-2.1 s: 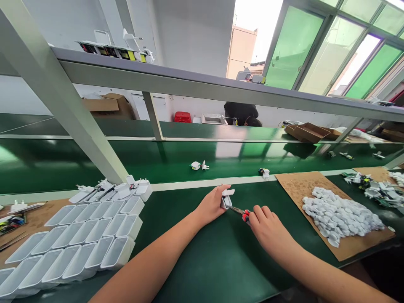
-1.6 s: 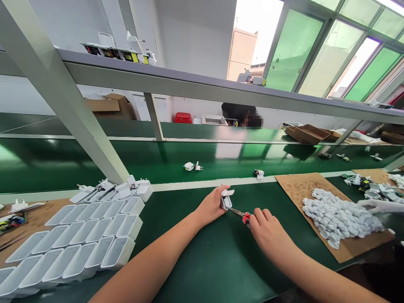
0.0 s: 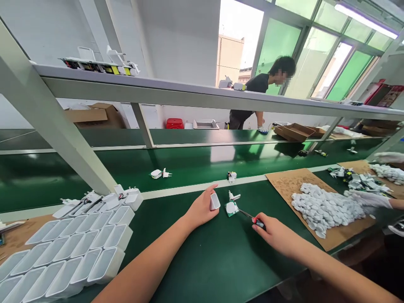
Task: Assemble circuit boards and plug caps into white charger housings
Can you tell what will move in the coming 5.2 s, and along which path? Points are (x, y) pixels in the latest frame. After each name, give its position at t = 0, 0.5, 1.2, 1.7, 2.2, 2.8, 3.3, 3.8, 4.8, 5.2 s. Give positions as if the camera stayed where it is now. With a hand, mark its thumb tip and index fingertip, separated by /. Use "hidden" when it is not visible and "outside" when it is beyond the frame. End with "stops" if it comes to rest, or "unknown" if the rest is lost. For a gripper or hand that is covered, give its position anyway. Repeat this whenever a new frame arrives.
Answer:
red-handled needle-nose pliers: (256, 221) (257, 226) (267, 214) (270, 216) stops
white charger housing: (215, 201) (218, 208) (223, 211) (215, 202) (216, 202) (218, 210) (218, 209) (219, 211) stops
green circuit board with white plug cap: (232, 207) (233, 211) (233, 211) (225, 198) (225, 195) (223, 202) (222, 205) (223, 203) (222, 208) (222, 207)
left hand: (215, 208)/(217, 185) (227, 219)/(226, 201) (228, 221)/(229, 204) (223, 207)/(219, 196) (227, 210)/(219, 200) (226, 216)/(222, 204) (226, 214)/(222, 206) (229, 219)/(224, 201) (229, 217)/(223, 207) (228, 217)/(223, 207)
right hand: (256, 225)/(257, 228) (266, 239)/(255, 231) (257, 217)/(254, 214) (228, 201)/(229, 196) (230, 200)/(230, 192) (230, 209)/(227, 195) (232, 212)/(225, 198) (230, 210)/(227, 196) (231, 216)/(226, 205) (230, 218)/(227, 203)

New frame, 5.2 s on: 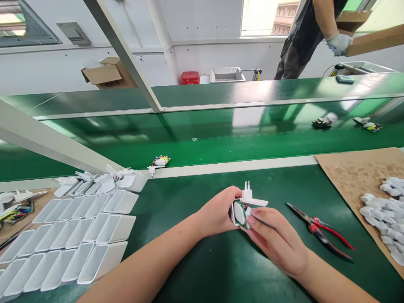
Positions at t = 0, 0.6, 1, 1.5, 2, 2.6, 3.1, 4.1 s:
right hand: (254, 232)/(251, 216) (248, 234)/(247, 218) (253, 226)/(246, 220) (248, 226)/(245, 216) (249, 228)/(250, 216) (256, 223)/(254, 211) stops

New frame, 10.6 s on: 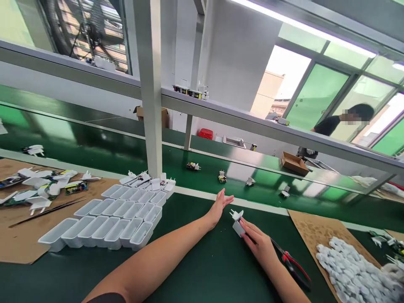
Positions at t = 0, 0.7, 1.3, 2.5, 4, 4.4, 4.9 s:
white charger housing: (239, 227) (253, 212) (241, 192) (211, 177) stops
green circuit board with white plug cap: (237, 216) (250, 199) (240, 183) (211, 171) stops
white charger housing: (141, 236) (141, 236) (141, 236) (133, 242) (233, 219) (234, 220) (235, 227)
green circuit board with white plug cap: (285, 192) (285, 192) (285, 192) (285, 192) (246, 204) (248, 205) (244, 206)
left hand: (221, 191)/(225, 189) (223, 191)/(230, 191) (228, 194)/(232, 194) (142, 243)/(136, 249) (236, 230)/(234, 216) (238, 229)/(240, 214) (234, 229)/(241, 213)
right hand: (244, 234)/(241, 222) (261, 215)/(257, 207) (241, 196)/(241, 191) (235, 200)/(236, 189) (248, 206)/(246, 206) (249, 224)/(248, 212) (250, 231)/(248, 214)

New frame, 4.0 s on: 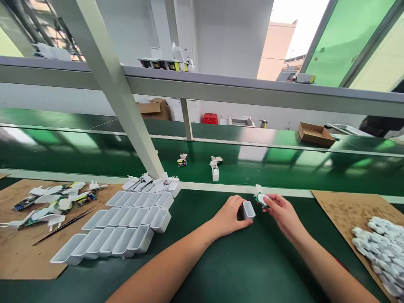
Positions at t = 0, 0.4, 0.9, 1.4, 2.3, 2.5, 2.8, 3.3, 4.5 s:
white charger housing: (248, 210) (249, 214) (250, 223) stops
green circuit board with white plug cap: (261, 199) (276, 188) (260, 194) (259, 204) stops
left hand: (253, 224)/(249, 209) (254, 224)/(255, 207) stops
right hand: (264, 197)/(262, 196) (267, 219)/(264, 205) (269, 226)/(264, 209) (271, 231)/(267, 213) (272, 231)/(265, 214) stops

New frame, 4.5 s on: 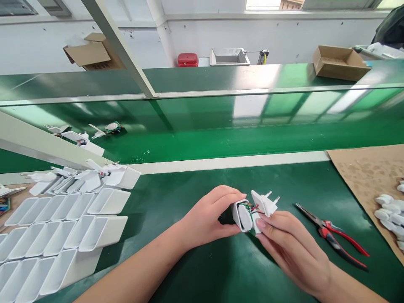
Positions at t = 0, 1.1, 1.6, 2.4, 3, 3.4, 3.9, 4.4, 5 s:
white charger housing: (241, 215) (240, 213) (240, 214) (240, 212) (241, 214) (239, 212) (241, 213) (241, 208) (236, 202)
green circuit board with white plug cap: (252, 215) (251, 213) (251, 214) (250, 211) (249, 211) (245, 207) (243, 209) (244, 202) (240, 195)
left hand: (245, 228)/(249, 201) (237, 224)/(250, 198) (239, 223)/(249, 200) (245, 227)/(248, 201) (249, 230)/(248, 205) (247, 227)/(236, 208) (253, 232)/(235, 210) (249, 223)/(235, 207) (242, 214)/(233, 202)
right hand: (269, 234)/(260, 224) (266, 232)/(256, 225) (262, 239)/(255, 227) (261, 231)/(252, 218) (260, 231)/(249, 218) (253, 230)/(247, 213) (252, 228)/(244, 219) (262, 226)/(250, 219) (250, 220)/(237, 211)

